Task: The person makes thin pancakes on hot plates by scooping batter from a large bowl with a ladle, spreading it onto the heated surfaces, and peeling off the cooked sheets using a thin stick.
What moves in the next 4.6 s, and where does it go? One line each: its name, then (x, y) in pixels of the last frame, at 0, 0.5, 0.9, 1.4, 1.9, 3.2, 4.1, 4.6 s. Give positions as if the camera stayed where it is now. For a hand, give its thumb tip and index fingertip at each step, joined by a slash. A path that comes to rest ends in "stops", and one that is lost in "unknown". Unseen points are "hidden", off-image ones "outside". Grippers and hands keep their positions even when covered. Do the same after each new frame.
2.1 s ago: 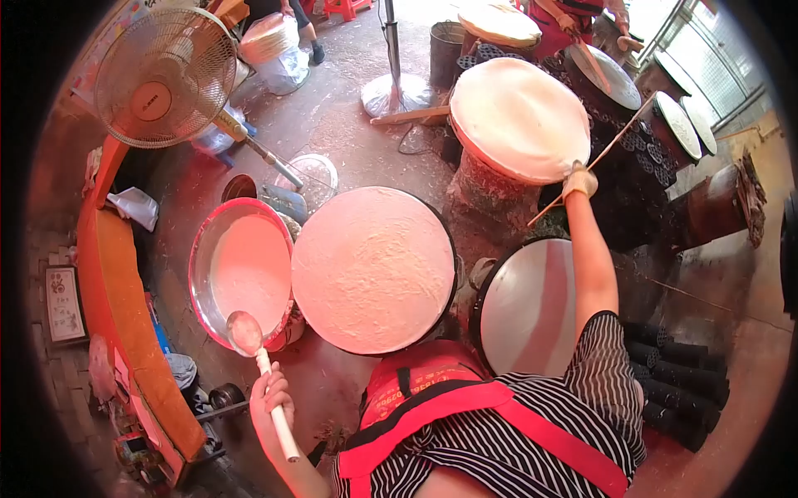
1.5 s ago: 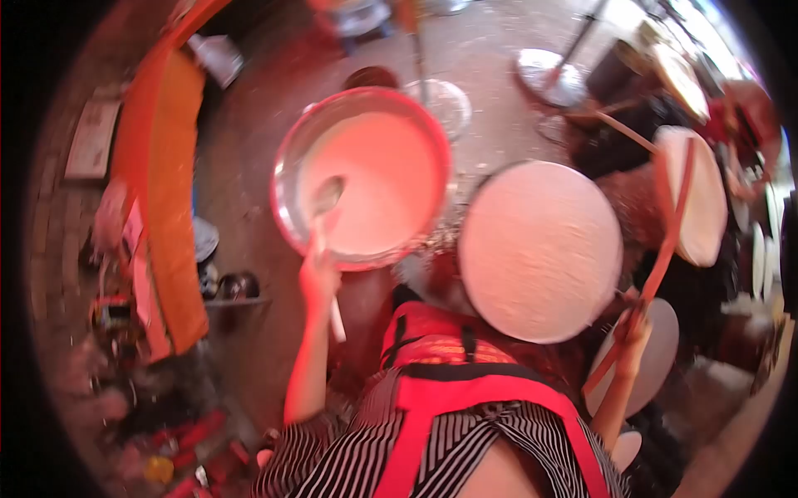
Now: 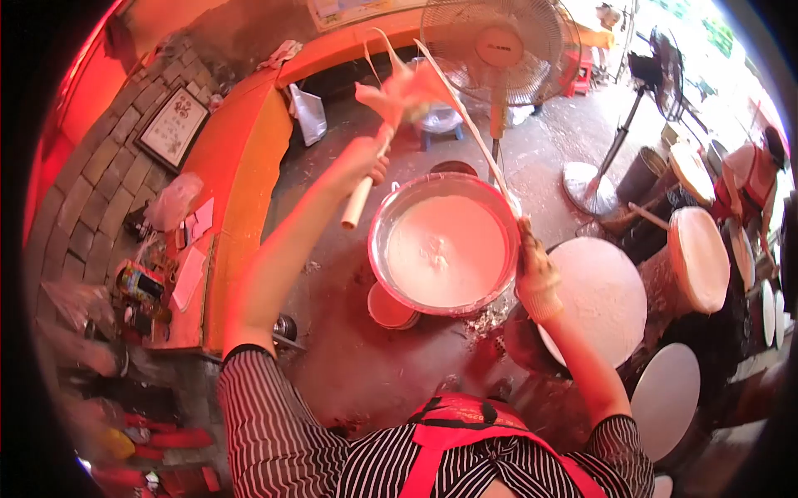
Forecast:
metal ladle with pale handle: (379, 147) (484, 230) (725, 356) (700, 445) (714, 409) (616, 423) (592, 461) (599, 457)
long thin wooden spreading stick: (486, 156) (567, 263) (712, 404) (667, 481) (662, 466) (659, 465) (672, 444) (657, 459)
left hand: (389, 126)/(391, 143) (488, 219)/(490, 235) (725, 365)/(718, 353) (695, 452)/(701, 441) (715, 414)/(709, 416) (613, 443)/(607, 443) (595, 472)/(588, 474) (598, 467)/(591, 473)
right hand: (526, 247)/(527, 215) (563, 338)/(581, 313) (679, 460)/(695, 442) (654, 493)/(660, 484) (656, 474)/(662, 466) (660, 467)/(666, 459) (673, 459)/(673, 449) (652, 485)/(653, 475)

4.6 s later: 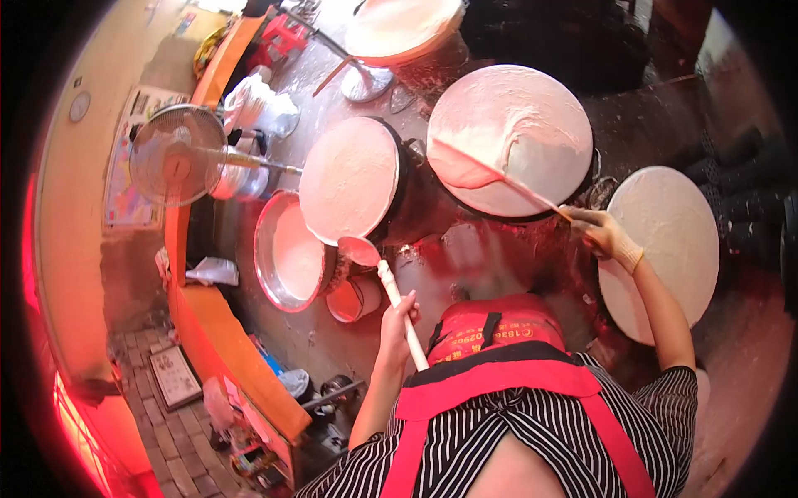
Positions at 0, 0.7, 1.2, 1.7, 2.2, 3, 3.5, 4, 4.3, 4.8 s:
metal ladle with pale handle: (390, 286) (318, 293) (315, 307) (340, 299) (392, 295) (418, 283) (468, 214) (426, 233) (376, 260) (378, 284)
long thin wooden spreading stick: (530, 195) (423, 202) (429, 239) (474, 254) (547, 227) (572, 217) (525, 246) (517, 240) (546, 263) (549, 239)
left hand: (411, 291)/(414, 300) (333, 306)/(338, 306) (328, 323)/(332, 310) (354, 316)/(359, 309) (411, 311)/(411, 311) (422, 287)/(428, 288) (476, 215)/(475, 214) (434, 225)/(435, 231) (380, 252)/(392, 260) (381, 282)/(388, 285)
right hand: (572, 220)/(563, 209) (417, 223)/(428, 202) (426, 247)/(436, 233) (474, 268)/(484, 248) (558, 253)/(562, 232) (567, 224)/(575, 214) (523, 263)/(528, 250) (520, 267)/(529, 252) (541, 292)/(553, 277) (551, 276)/(561, 254)

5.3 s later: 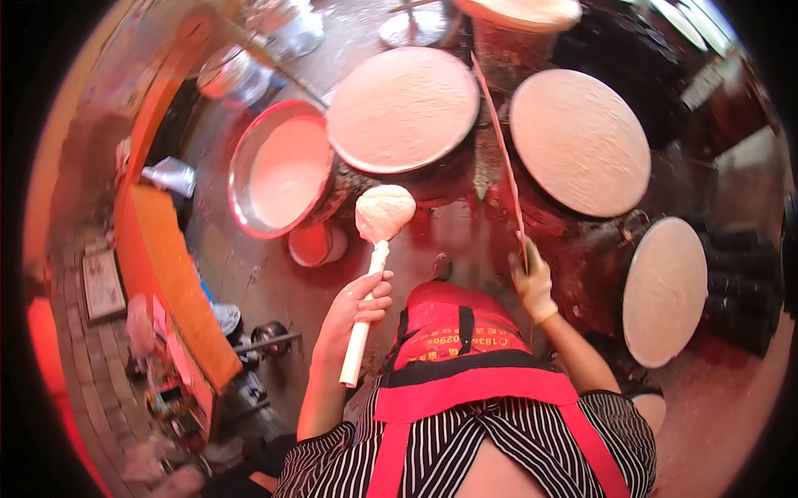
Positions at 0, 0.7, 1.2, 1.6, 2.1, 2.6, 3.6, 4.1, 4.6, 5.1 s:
metal ladle with pale handle: (375, 270) (255, 221) (263, 137) (296, 66) (394, 75) (349, 53) (266, 201) (308, 244) (340, 289) (343, 308)
long thin wooden spreading stick: (512, 187) (336, 142) outside (587, 9) (525, 44) (442, 149) (425, 137) (440, 119) (440, 113) (449, 88)
thin round pancake: (403, 108) (403, 108) outside outside stops
left hand: (375, 271)/(387, 272) (255, 222)/(263, 223) (263, 138)/(273, 133) (289, 71)/(304, 69) (399, 74)/(398, 77) (334, 67)/(335, 65) (278, 192)/(276, 198) (315, 227)/(317, 236) (343, 266)/(345, 277) (353, 289)/(355, 284)
right hand: (515, 254)/(520, 233) (371, 137)/(376, 137) outside (574, 5)/(575, 13) (526, 47)/(518, 52) (431, 180)/(443, 164) (420, 141)/(432, 129) (439, 118)/(441, 110) (449, 107)/(440, 103) (448, 84)/(440, 83)

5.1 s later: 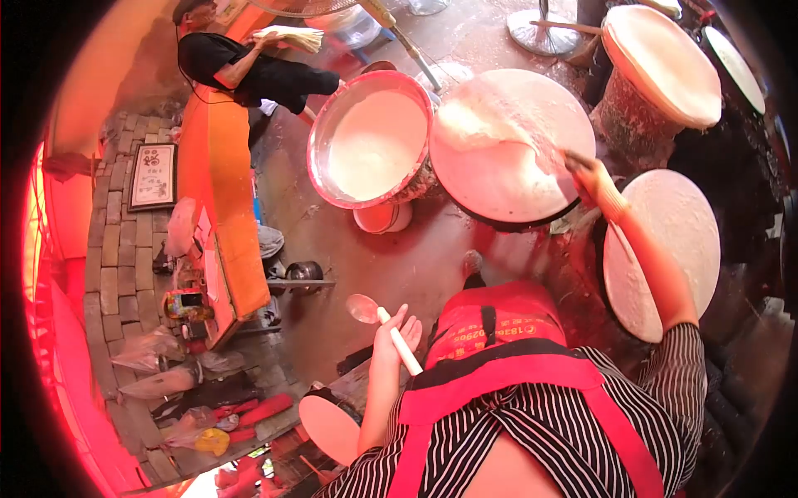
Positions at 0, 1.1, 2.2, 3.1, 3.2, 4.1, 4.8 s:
metal ladle with pale handle: (387, 324) (304, 282) (347, 294) (374, 281) (372, 282) (446, 212) (352, 245)
long thin wooden spreading stick: (567, 162) (397, 155) (437, 233) (482, 224) (504, 246) (469, 249) (471, 253)
left hand: (401, 312)/(405, 304) (317, 285)/(322, 275) (360, 297)/(367, 287) (381, 284)/(384, 284) (378, 283)/(382, 283) (451, 211)/(453, 203) (361, 243)/(358, 246)
right hand: (568, 159)/(560, 150) (392, 161)/(403, 149) (438, 243)/(441, 232) (481, 235)/(491, 224) (501, 242)/(510, 228) (468, 266)/(476, 253) (462, 275)/(475, 264)

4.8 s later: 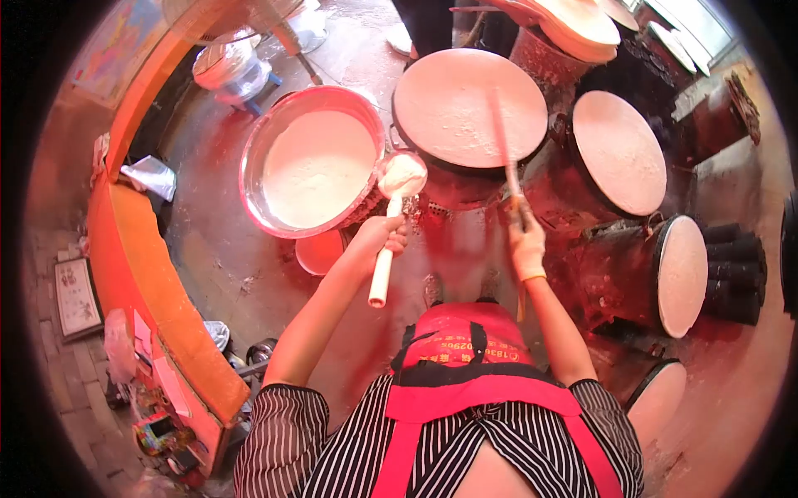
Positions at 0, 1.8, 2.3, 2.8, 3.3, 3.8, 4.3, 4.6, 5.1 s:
metal ladle with pale handle: (393, 222) (571, 161) (499, 113) (441, 111) (289, 168) (309, 141) (184, 95) (223, 127) (636, 211)
long thin wooden spreading stick: (512, 187) (702, 112) (645, 16) (621, 59) (346, 109) (337, 145) (314, 72) (308, 91) (645, 262)
thin round pancake: (682, 275) (667, 145) outside (561, 22) stops
left hand: (404, 214)/(401, 219) (576, 162)/(578, 166) (508, 116)/(512, 119) (430, 109)/(447, 104) (293, 166)/(294, 157) (305, 133)/(309, 133) (182, 81)/(194, 85) (225, 118)/(225, 122) (637, 202)/(650, 236)
right hand: (516, 209)/(518, 198) (702, 104)/(701, 92) outside/(631, 0) (606, 53)/(604, 55) (372, 123)/(359, 106) (370, 165)/(350, 141) (390, 107)/(361, 76) (377, 129)/(356, 96) (628, 325)/(642, 307)

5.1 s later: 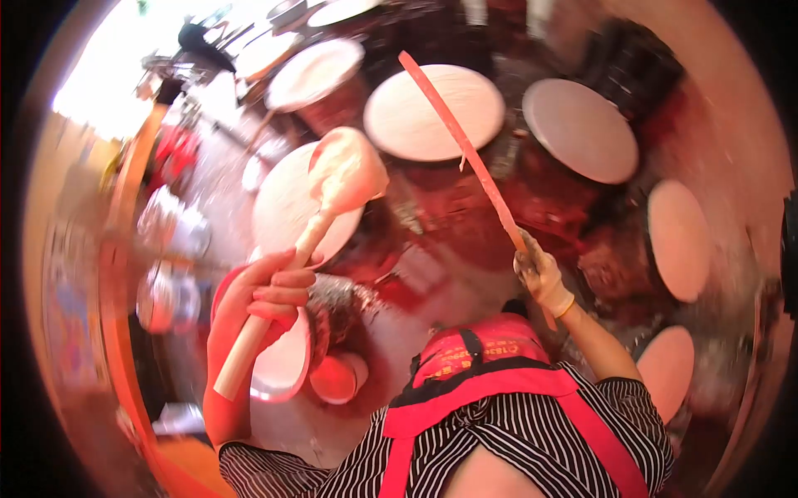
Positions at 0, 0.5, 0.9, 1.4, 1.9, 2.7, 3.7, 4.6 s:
metal ladle with pale handle: (308, 243) (643, 94) (640, 135) (645, 53) (555, 131) (542, 169) (576, 203) (467, 220)
long thin wooden spreading stick: (490, 187) (670, 108) (651, 187) (647, 167) (609, 121) (647, 153) (632, 131) (575, 158)
left hand: (311, 231)/(345, 235) (650, 99)/(641, 92) (641, 140)/(637, 135) (642, 52)/(650, 62) (572, 146)/(570, 150) (558, 180)/(556, 184) (593, 212)/(585, 212) (486, 239)/(479, 237)
right hand: (534, 246)/(532, 219) (682, 150)/(681, 131) (651, 201)/(654, 191) (648, 169)/(648, 163) (611, 122)/(609, 118) (646, 154)/(640, 148) (643, 142)/(634, 138) (570, 171)/(571, 166)

